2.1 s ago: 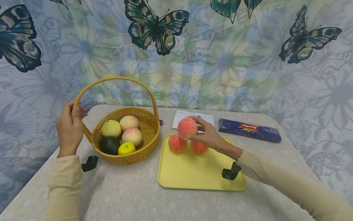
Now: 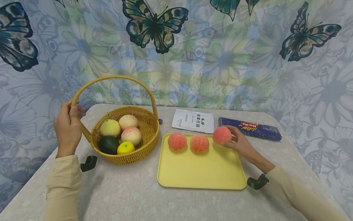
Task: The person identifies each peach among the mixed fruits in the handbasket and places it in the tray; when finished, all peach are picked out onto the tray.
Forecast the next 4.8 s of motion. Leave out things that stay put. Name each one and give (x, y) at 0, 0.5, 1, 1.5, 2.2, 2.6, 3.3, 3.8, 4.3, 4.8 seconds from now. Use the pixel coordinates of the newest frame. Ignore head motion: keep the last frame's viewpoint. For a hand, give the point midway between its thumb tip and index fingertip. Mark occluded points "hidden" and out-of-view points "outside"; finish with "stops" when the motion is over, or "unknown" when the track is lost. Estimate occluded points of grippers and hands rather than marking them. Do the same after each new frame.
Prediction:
red-pink peach: (222, 136) (223, 141) (223, 144) (222, 144) stops
right hand: (218, 134) (220, 140) (220, 142) (219, 142) (214, 132) (205, 128) (174, 125) (150, 119) (134, 119) (129, 124)

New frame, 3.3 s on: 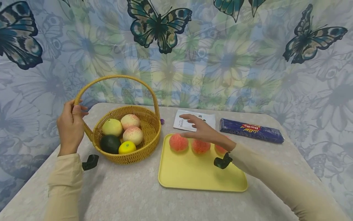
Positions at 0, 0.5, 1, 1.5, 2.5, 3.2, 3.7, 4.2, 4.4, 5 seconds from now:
pale speckled peach: (133, 136) (133, 136) (133, 136) (133, 136) (131, 134) (132, 135) (132, 133) (132, 129) stops
right hand: (176, 125) (152, 118) (136, 118) (131, 123) (124, 128) (127, 132) (128, 130) (129, 126) stops

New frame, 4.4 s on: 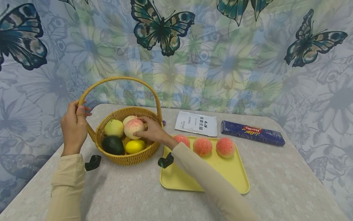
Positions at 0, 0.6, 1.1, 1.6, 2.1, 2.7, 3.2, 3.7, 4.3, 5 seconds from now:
pale speckled peach: (134, 129) (135, 131) (138, 129) (156, 127) (174, 139) (182, 147) (184, 156) (182, 164) (181, 168) (180, 170)
left hand: (80, 102) (80, 105) (80, 102) (83, 105) (84, 109) (85, 114) stops
right hand: (131, 126) (131, 129) (134, 127) (154, 124) (171, 136) (180, 145) (182, 154) (179, 162) (177, 165) (177, 167)

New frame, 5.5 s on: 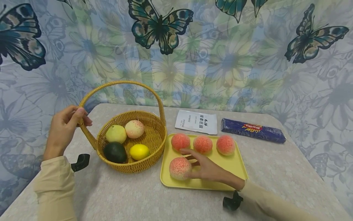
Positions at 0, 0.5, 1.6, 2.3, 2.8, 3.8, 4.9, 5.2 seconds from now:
right hand: (177, 162) (168, 143) (142, 128) (136, 128) (131, 124) (127, 122) (128, 126) (128, 126)

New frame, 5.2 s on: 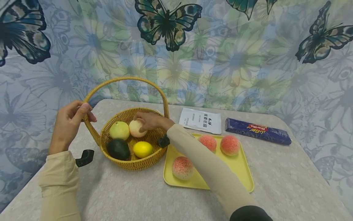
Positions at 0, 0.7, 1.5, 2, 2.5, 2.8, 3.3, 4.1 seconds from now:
pale speckled peach: (138, 128) (140, 129) (140, 132) (137, 131) (138, 128) (140, 126) (147, 123) (156, 127)
right hand: (132, 126) (135, 125) (134, 130) (131, 129) (131, 125) (135, 122) (142, 121) (151, 123)

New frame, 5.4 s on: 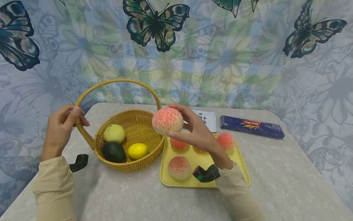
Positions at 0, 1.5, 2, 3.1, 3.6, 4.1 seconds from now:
pale speckled peach: (168, 122) (195, 138) (199, 140) (205, 153) (207, 161) (206, 167)
right hand: (165, 120) (191, 137) (195, 140) (202, 151) (202, 160) (203, 166)

